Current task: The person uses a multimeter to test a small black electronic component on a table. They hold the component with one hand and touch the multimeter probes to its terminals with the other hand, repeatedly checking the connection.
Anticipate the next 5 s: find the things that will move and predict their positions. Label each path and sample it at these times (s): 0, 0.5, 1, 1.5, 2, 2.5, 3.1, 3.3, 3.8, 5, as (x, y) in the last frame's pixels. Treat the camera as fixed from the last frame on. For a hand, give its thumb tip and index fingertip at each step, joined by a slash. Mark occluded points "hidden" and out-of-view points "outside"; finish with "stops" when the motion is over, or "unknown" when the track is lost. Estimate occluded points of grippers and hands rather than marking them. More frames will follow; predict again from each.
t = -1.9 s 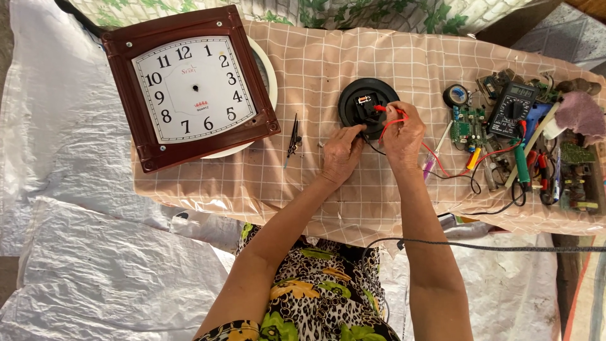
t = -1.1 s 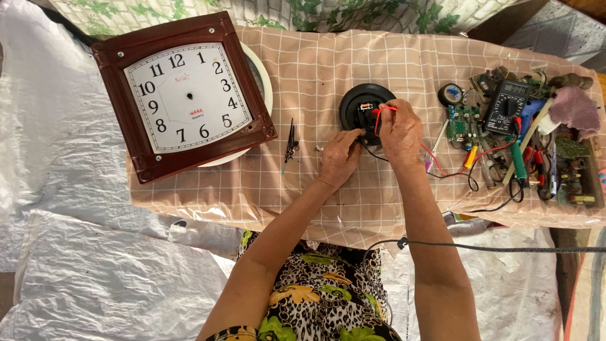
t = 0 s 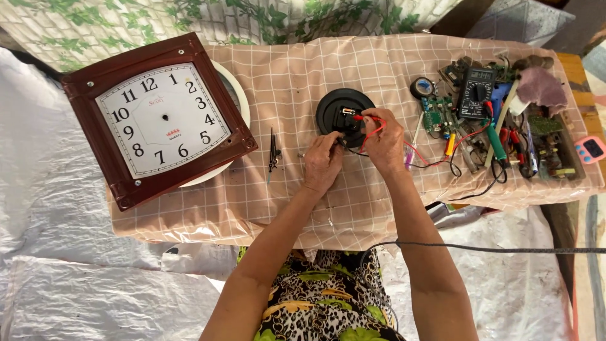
right hand: (368, 116)/(363, 114) (366, 112)/(367, 109) (367, 113)/(368, 112) (371, 107)/(369, 107) (368, 106)/(367, 107) (367, 104)/(367, 105) stops

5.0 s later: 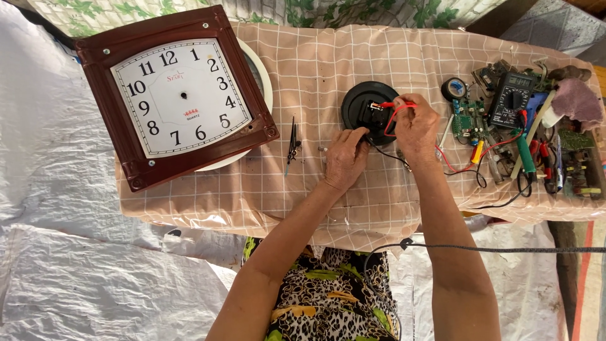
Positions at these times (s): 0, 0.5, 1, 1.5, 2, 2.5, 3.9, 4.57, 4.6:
right hand: (400, 98)/(398, 101) (392, 95)/(393, 98) (407, 99)/(405, 101) (401, 99)/(401, 101) (402, 100)/(401, 103) (403, 99)/(402, 103) (403, 98)/(399, 98) (402, 111)/(401, 109) (401, 112)/(401, 110)

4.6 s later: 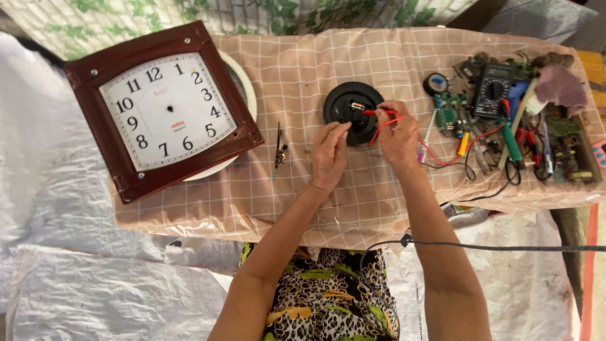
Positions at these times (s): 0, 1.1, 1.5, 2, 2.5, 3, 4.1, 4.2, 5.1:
red multimeter probe: (379, 112) (381, 142) (384, 139) (383, 135) (375, 141) (378, 135) (379, 137) (379, 137) (387, 128)
black multimeter probe: (350, 131) (344, 120) (349, 113) (352, 105) (360, 124) (352, 118) stops
left hand: (343, 132)/(349, 121) (344, 136)/(344, 112) (345, 132)/(347, 102) (351, 119)/(351, 102) (373, 128)/(369, 118) (356, 128)/(358, 113) (350, 119)/(352, 110) (350, 119)/(352, 110) (354, 124)/(355, 112)
right hand: (380, 108)/(380, 106) (380, 150)/(380, 142) (381, 152)/(382, 141) (386, 150)/(387, 139) (373, 149)/(375, 140) (379, 149)/(379, 139) (381, 149)/(380, 140) (380, 149)/(380, 140) (390, 135)/(388, 128)

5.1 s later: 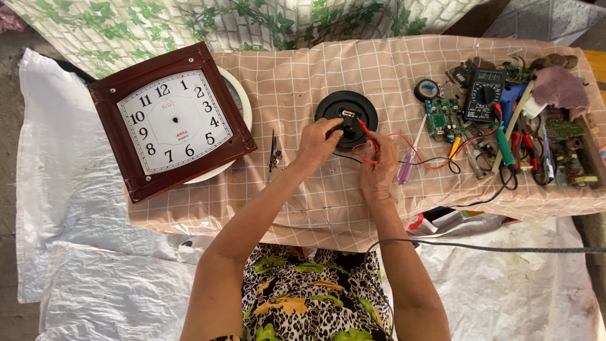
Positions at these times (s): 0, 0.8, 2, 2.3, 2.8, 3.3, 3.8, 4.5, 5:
red multimeter probe: (367, 134) (367, 130) (360, 163) (363, 162) (352, 165) (347, 153) (341, 149) (348, 141) (346, 139)
black multimeter probe: (337, 127) (335, 124) (367, 165) (368, 166) (360, 165) (340, 156) (340, 153) (327, 145) (328, 143)
small black clock movement: (347, 121) (347, 121) (348, 122) (346, 130) (345, 130) (340, 132) stops
round black plastic base: (346, 120) (346, 120) (348, 123) (345, 130) (343, 131) stops
left hand: (341, 131)/(343, 119) (339, 135)/(339, 114) (348, 138)/(356, 109) (351, 143)/(350, 116) (348, 147)/(344, 117) (344, 157)/(345, 149) (340, 167)/(342, 159) (327, 153)/(327, 143) (326, 157)/(329, 143)
right hand: (370, 140)/(369, 133) (370, 139)/(367, 130) (364, 166)/(362, 166) (369, 164)/(366, 165) (353, 163)/(355, 165) (345, 156)/(348, 154) (342, 154)/(345, 154) (353, 149)/(353, 139) (351, 146)/(349, 137)

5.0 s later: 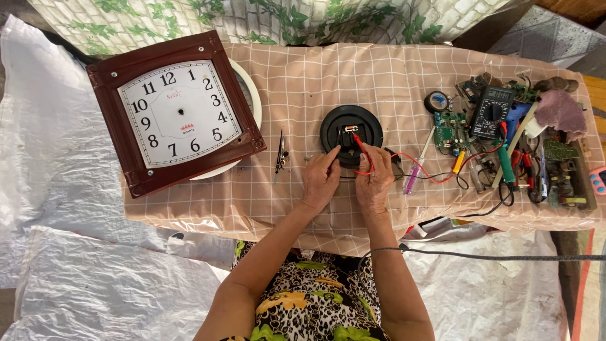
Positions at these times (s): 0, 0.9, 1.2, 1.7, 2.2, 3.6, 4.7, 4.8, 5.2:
red multimeter probe: (361, 146) (364, 145) (363, 145) (360, 144) (358, 143) (378, 135) (371, 134) (369, 139) (364, 145)

